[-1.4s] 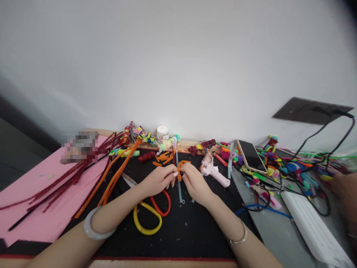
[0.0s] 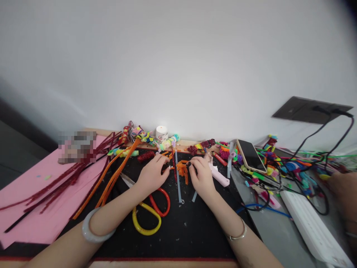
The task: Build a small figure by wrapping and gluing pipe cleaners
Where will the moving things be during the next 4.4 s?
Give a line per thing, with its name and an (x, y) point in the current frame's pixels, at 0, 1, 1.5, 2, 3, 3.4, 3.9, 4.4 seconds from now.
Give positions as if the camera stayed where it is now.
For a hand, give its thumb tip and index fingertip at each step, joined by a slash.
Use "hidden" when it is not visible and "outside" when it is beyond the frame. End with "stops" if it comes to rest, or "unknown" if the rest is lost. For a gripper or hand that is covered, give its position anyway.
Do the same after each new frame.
short orange pipe cleaner piece: hidden (169, 161) (174, 169) (176, 170) (178, 172) stops
left hand: (168, 166)/(169, 163) (165, 163)/(169, 163) (175, 171)/(177, 169) (175, 170)/(175, 172) (177, 174)/(178, 175) (177, 178)/(175, 181) (177, 177)/(176, 180) (176, 172)/(176, 177)
right hand: (192, 165)/(188, 165) (191, 166)/(186, 165) (183, 172)/(177, 171) (183, 173)/(176, 171) (183, 173)/(182, 173) (181, 175)/(182, 175) (184, 170)/(187, 177) (186, 169)/(187, 177)

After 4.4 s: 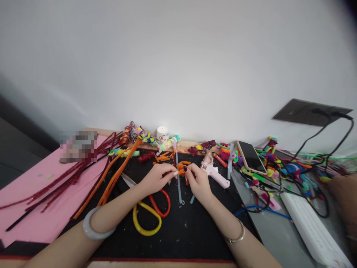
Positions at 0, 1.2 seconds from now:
short orange pipe cleaner piece: (180, 173) (173, 164)
left hand: (176, 172)/(177, 177) (172, 164)/(173, 170)

